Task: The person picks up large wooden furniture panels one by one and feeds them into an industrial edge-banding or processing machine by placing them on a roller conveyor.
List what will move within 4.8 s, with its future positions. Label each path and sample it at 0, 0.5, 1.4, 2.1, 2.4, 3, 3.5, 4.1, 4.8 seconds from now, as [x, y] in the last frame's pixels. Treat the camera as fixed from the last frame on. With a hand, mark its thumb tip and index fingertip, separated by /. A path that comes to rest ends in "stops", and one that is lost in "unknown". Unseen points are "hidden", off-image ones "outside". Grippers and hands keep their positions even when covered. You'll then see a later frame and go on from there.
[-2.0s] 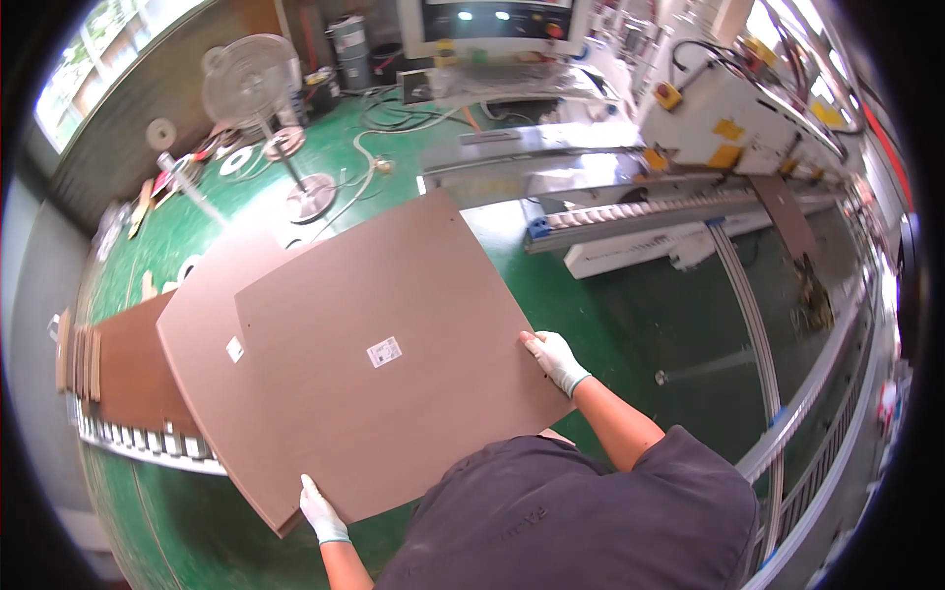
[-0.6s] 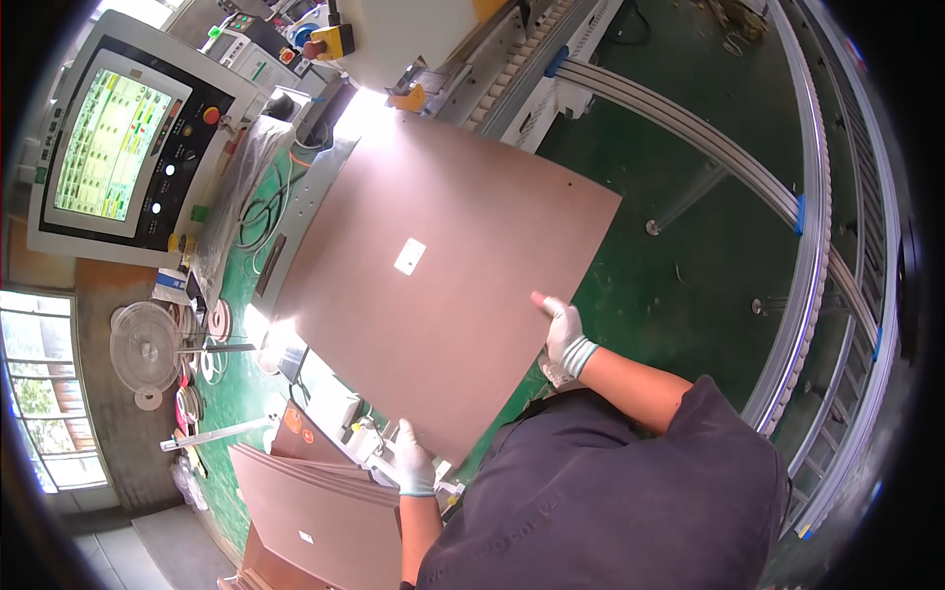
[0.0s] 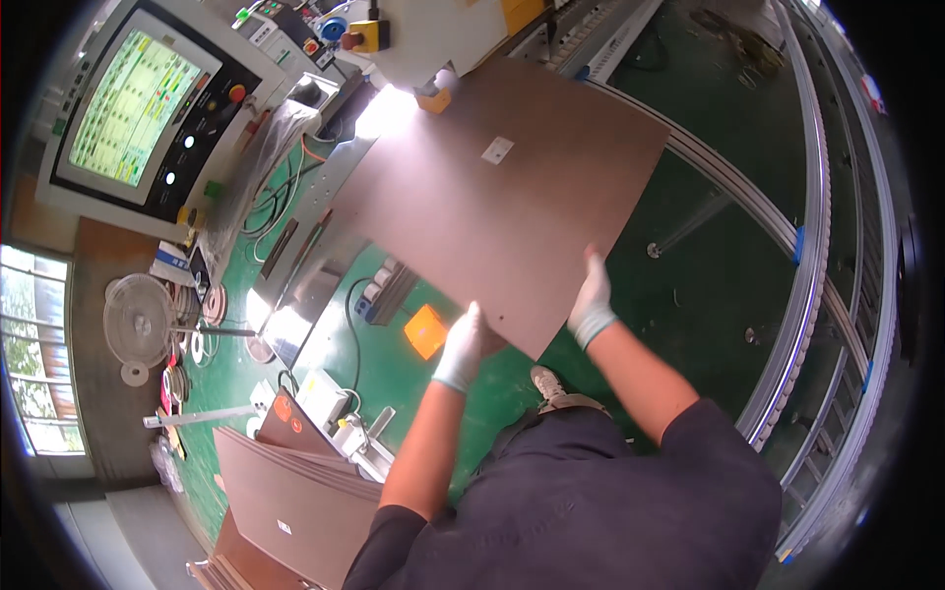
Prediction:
brown wooden panel with white label: [502, 184] [481, 185] [373, 566] stops
large brown grooved panel with white label: [292, 513] [292, 513] [292, 513] [307, 505] [304, 504] [367, 522] [389, 549] [344, 517] [363, 484]
left hand: [468, 305]/[486, 307] [450, 464]/[458, 463] [437, 547]/[444, 537] [431, 553]/[439, 541] [425, 542]/[437, 530] outside/[484, 581] outside outside outside/[409, 589]
right hand: [592, 245]/[572, 246] [611, 219]/[586, 221] [345, 483]/[319, 460] [359, 478]/[358, 461] [364, 475]/[376, 465] [432, 552]/[437, 540] [325, 473]/[334, 456] [381, 410]/[397, 410] [464, 396]/[489, 397]

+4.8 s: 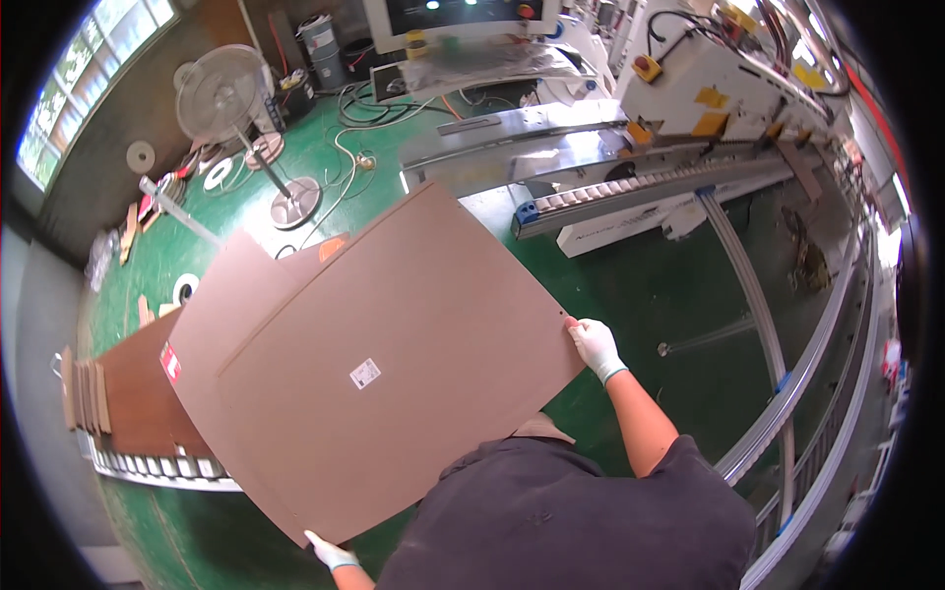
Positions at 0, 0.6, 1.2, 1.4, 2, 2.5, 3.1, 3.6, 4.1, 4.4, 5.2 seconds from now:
large brown grooved panel with white label: [384, 366] [479, 308] [565, 231] [593, 216] [680, 181] [680, 188] [672, 269] stops
large brown panel with red sticker: [229, 354] [229, 354] [229, 354] [229, 354] [229, 354] [229, 354] [278, 376] [277, 394] [257, 398] [283, 437] [326, 440]
left hand: [305, 528]/[313, 521] [320, 495]/[330, 488] [364, 395]/[377, 383] [400, 377]/[413, 362] [548, 334]/[555, 335] [453, 399]/[458, 404] [376, 426]/[401, 421] [356, 473]/[370, 463] [378, 452]/[388, 452] [409, 544]/[409, 536] [348, 583]/[359, 576]
right hand: [569, 322]/[577, 338] [641, 303]/[636, 308] [585, 315]/[568, 319] [610, 300]/[596, 303] [696, 266]/[681, 258] [640, 282]/[618, 286] [539, 322]/[528, 333] [428, 441]/[415, 416] [437, 440]/[438, 445] [422, 380]/[423, 385] [433, 306]/[446, 308]

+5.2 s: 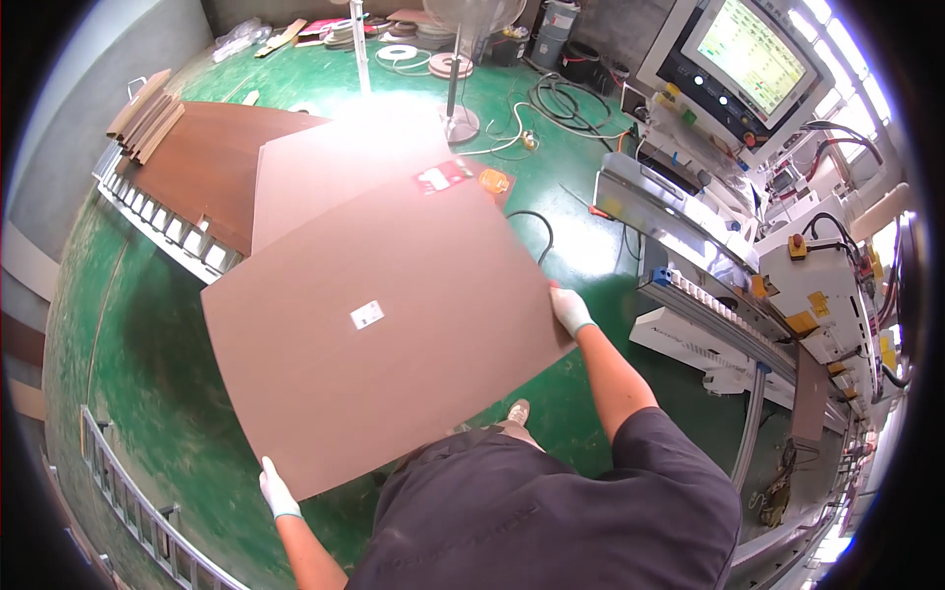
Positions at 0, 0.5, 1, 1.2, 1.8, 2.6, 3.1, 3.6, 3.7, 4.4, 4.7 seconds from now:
large brown panel with red sticker: [381, 317] [482, 309] [638, 320] [682, 321] [712, 315] [801, 339] [782, 344] stops
large brown panel with white label: [340, 170] [340, 170] [340, 170] [340, 170] [340, 170] [340, 170] [383, 244] [372, 256] [372, 269] [362, 338] [391, 308]
right hand: [552, 284]/[553, 294] [644, 332]/[640, 350] [672, 376]/[660, 389] [692, 402]/[681, 403] [654, 390]/[642, 383] [728, 415]/[717, 400] [712, 407]/[700, 390] [624, 376]/[609, 380] [587, 363]/[570, 370] [491, 276]/[499, 282] [554, 274]/[553, 285]

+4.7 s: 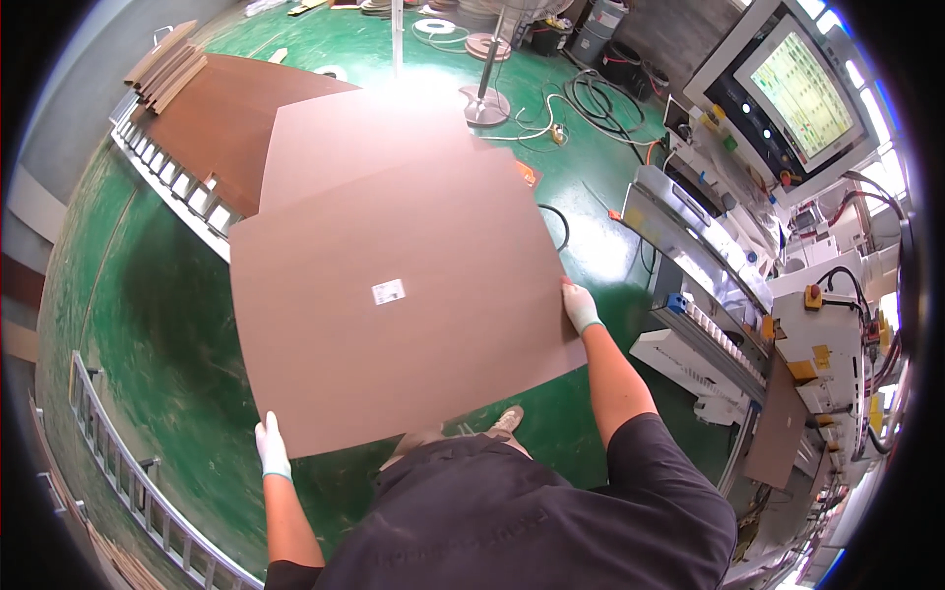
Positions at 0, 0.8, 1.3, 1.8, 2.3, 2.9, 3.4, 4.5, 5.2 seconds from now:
large brown panel with white label: [391, 298] [486, 309] [556, 321] [669, 344] [674, 332] [752, 400] [794, 430] [774, 422] [774, 422]
large brown panel with white label: [354, 140] [354, 140] [354, 140] [354, 140] [354, 140] hidden hidden [362, 265] [351, 298]
left hand: [269, 412]/[275, 416] [297, 394]/[301, 399] [319, 343]/[321, 351] [417, 271]/[405, 285] [503, 277]/[485, 288] [607, 335]/[586, 344] [551, 354]/[539, 368] [402, 420]/[408, 413] [322, 468]/[331, 463]
right hand: [563, 280]/[561, 290] [637, 342]/[636, 358] [662, 390]/[651, 399] [712, 475]/[700, 448] [653, 415]/[648, 404] [703, 439]/[697, 434] [686, 423]/[661, 416] [542, 358]/[530, 363] [489, 238]/[513, 209]

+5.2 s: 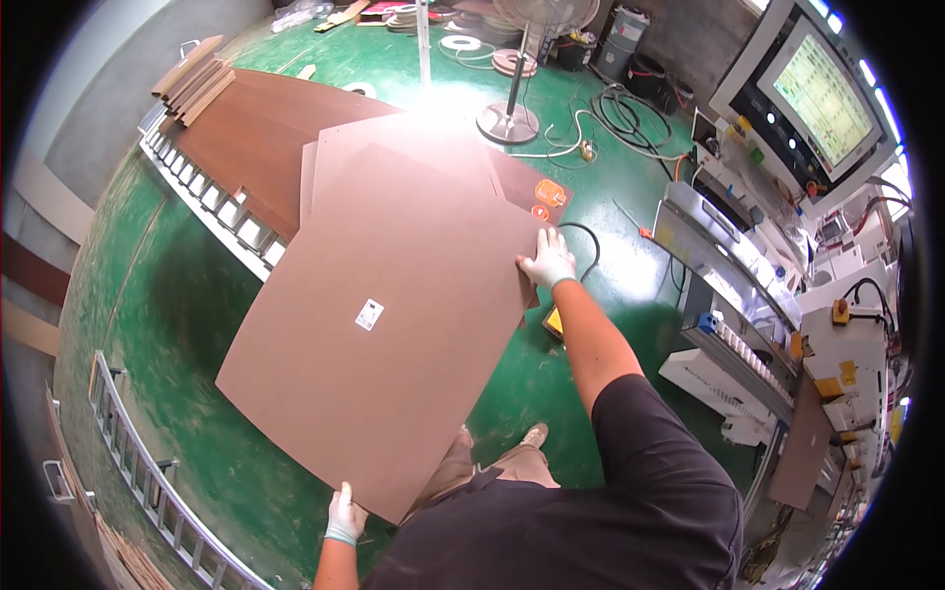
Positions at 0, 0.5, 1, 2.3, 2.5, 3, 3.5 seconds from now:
large brown panel with white label: [381, 314] [372, 321] [388, 352] [584, 327] [605, 333] [655, 345] [652, 336]
left hand: [343, 482]/[352, 477] [316, 475]/[331, 472] [277, 457]/[292, 454] [384, 307]/[395, 315] [431, 300]/[433, 311] [533, 288]/[522, 299] [571, 290]/[553, 301]
right hand: [522, 259]/[546, 229] [529, 262]/[550, 236] [582, 330]/[584, 337] [703, 418]/[688, 425] [693, 457]/[682, 461] [720, 475]/[711, 468] [678, 442]/[673, 433]

